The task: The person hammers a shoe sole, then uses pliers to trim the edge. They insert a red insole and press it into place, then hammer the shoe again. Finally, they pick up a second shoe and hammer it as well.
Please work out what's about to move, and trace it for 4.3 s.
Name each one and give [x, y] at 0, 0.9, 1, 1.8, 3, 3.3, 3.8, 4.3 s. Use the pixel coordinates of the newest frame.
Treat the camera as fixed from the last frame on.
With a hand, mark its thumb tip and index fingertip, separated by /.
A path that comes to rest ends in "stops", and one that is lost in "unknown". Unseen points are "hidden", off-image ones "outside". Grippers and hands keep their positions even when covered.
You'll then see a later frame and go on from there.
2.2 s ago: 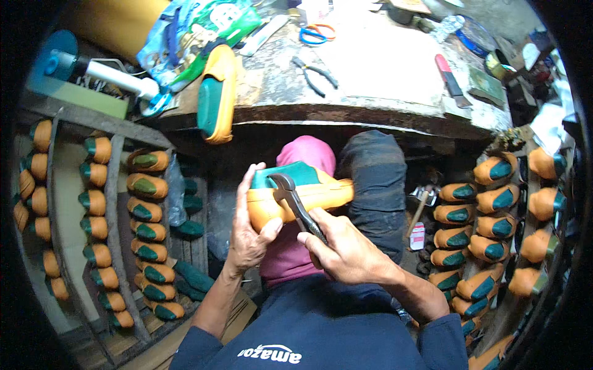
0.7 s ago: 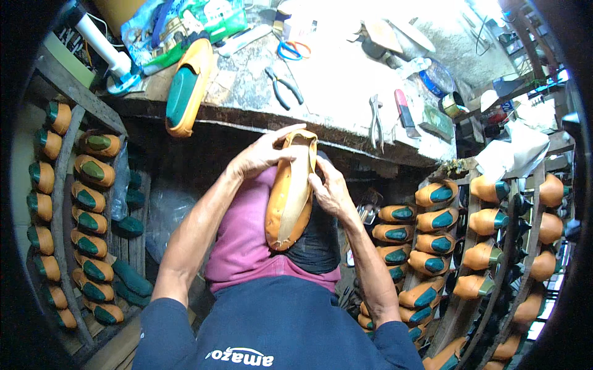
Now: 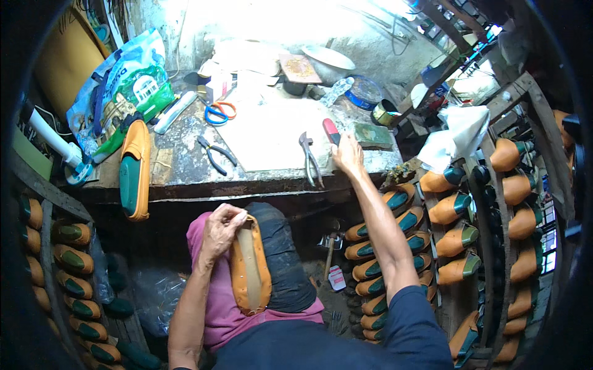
red-handled skiving knife: [335, 138] [366, 183] [369, 182] [334, 191] [336, 195] [355, 155] [353, 201] [278, 210]
left hand: [244, 213]/[243, 214] [243, 212]/[249, 211] [243, 212]/[249, 212] [245, 210]/[251, 209] [242, 209]/[250, 210] [239, 207]/[250, 209] [247, 214]/[250, 211] [255, 215]/[259, 216]
right hand: [333, 143]/[342, 138] [363, 173]/[358, 173] [367, 170]/[363, 170] [343, 185]/[341, 174] [346, 189]/[341, 176] [349, 157]/[347, 152] [372, 180]/[358, 191] [300, 193]/[292, 205]

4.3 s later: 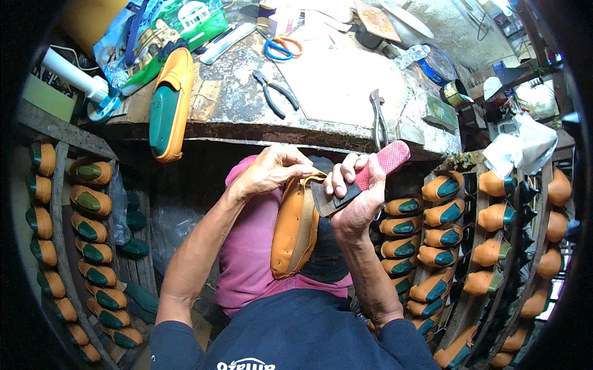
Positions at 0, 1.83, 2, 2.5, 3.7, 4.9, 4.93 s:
tan and green loafer on a last: [296, 227] [296, 225] [293, 229] [269, 226] stops
red-handled skiving knife: [361, 179] [342, 216] [371, 239] [360, 203] [240, 171] [235, 177] [236, 172]
left hand: [310, 170]/[312, 172] [310, 167]/[311, 173] [314, 171]/[314, 183] [222, 182]/[233, 186] [238, 197]/[235, 188] [240, 208]/[234, 186] [239, 210]/[234, 187]
right hand: [374, 158]/[361, 170] [316, 224]/[328, 220] [346, 239]/[352, 237] [342, 214]/[349, 192] [238, 190]/[239, 157] [238, 194]/[235, 164] [239, 192]/[235, 164]

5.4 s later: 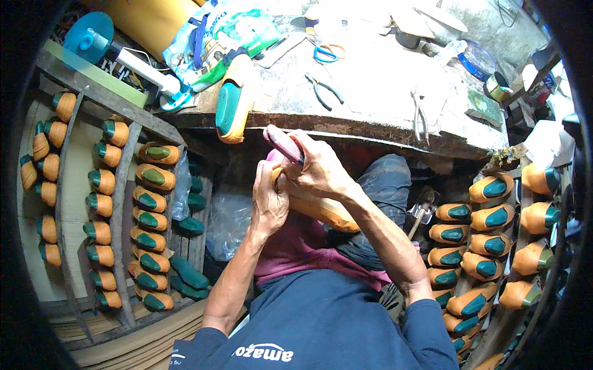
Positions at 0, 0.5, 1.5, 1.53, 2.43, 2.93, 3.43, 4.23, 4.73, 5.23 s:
tan and green loafer on a last: [313, 202] [314, 200] [307, 205] [307, 205] [312, 200] [315, 192] [343, 210] [339, 209] [345, 210] [342, 206]
red-handled skiving knife: [286, 149] [352, 147] [324, 152] [323, 152] [292, 139] [384, 169] [389, 163] [368, 140] [404, 181] [399, 171]
left hand: [286, 173]/[282, 167] [286, 172]/[286, 153] [290, 175]/[290, 160] [290, 175]/[290, 161] [296, 173]/[279, 149] [285, 157]/[273, 129] [337, 151]/[343, 150] [338, 167]/[349, 160] [348, 164]/[353, 158] [346, 166]/[352, 158]
right hand: [286, 167]/[282, 141] [343, 147]/[314, 145] [309, 162]/[286, 154] [308, 161]/[286, 154] [281, 157]/[276, 159] [360, 172]/[345, 164] [374, 171]/[380, 158] [356, 153]/[364, 143] [395, 170]/[388, 160] [395, 159]/[388, 148]

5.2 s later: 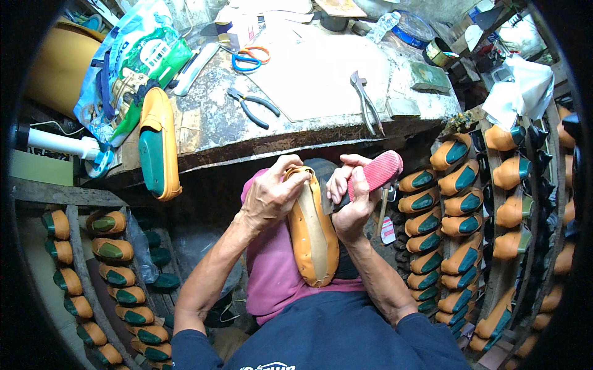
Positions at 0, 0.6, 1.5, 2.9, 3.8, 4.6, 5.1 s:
red-handled skiving knife: [365, 180] [379, 183] [356, 181] [362, 180] [353, 191] [349, 188] [349, 164]
right hand: [359, 170]/[346, 158] [370, 174]/[356, 162] [345, 173]/[334, 159] [362, 166]/[344, 164] [352, 179]/[338, 173] [348, 176]/[334, 167] [344, 151]/[324, 161]

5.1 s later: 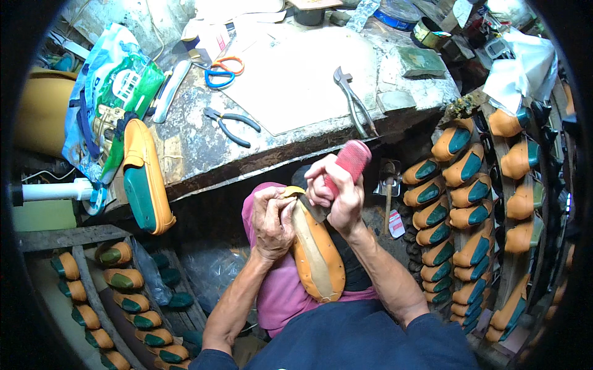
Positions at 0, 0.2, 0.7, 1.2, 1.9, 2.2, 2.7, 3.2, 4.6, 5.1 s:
red-handled skiving knife: [340, 176] [335, 164] [348, 176] [350, 174] [342, 169] [317, 150] [335, 159] [332, 158] [343, 170] [336, 169]
left hand: [293, 203]/[290, 198] [293, 202]/[291, 199] [300, 201]/[298, 198] [303, 201]/[300, 197] [300, 207]/[298, 204] [312, 223]/[310, 221] [297, 204]/[292, 193] [295, 194]/[290, 190] [292, 202]/[291, 199] [288, 204]/[283, 206]
right hand: [333, 163]/[313, 176] [326, 151]/[311, 169] [341, 162]/[321, 172] [347, 158]/[328, 166] [332, 153]/[317, 172] [303, 144]/[299, 165] [320, 147]/[309, 167] [318, 153]/[309, 170] [332, 162]/[316, 177] [320, 162]/[307, 178]

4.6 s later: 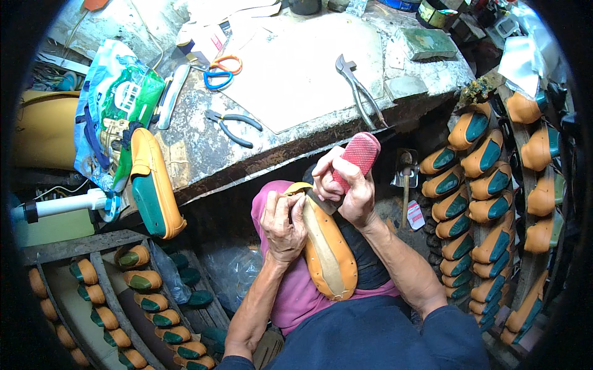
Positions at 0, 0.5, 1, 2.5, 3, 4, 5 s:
red-handled skiving knife: [349, 166] [341, 167] [341, 163] [312, 148] [312, 147] [302, 147] [298, 144]
left hand: [301, 201]/[299, 198] [296, 203]/[291, 205] [296, 202]/[292, 204] [297, 209]/[293, 213] [295, 212]/[295, 210] [300, 215]/[300, 214] [305, 216]/[305, 216]
right hand: [337, 159]/[321, 176] [323, 160]/[311, 177] [325, 160]/[309, 174] [297, 158]/[298, 177] [297, 150]/[294, 172] [289, 158]/[291, 179] [285, 156]/[287, 177]

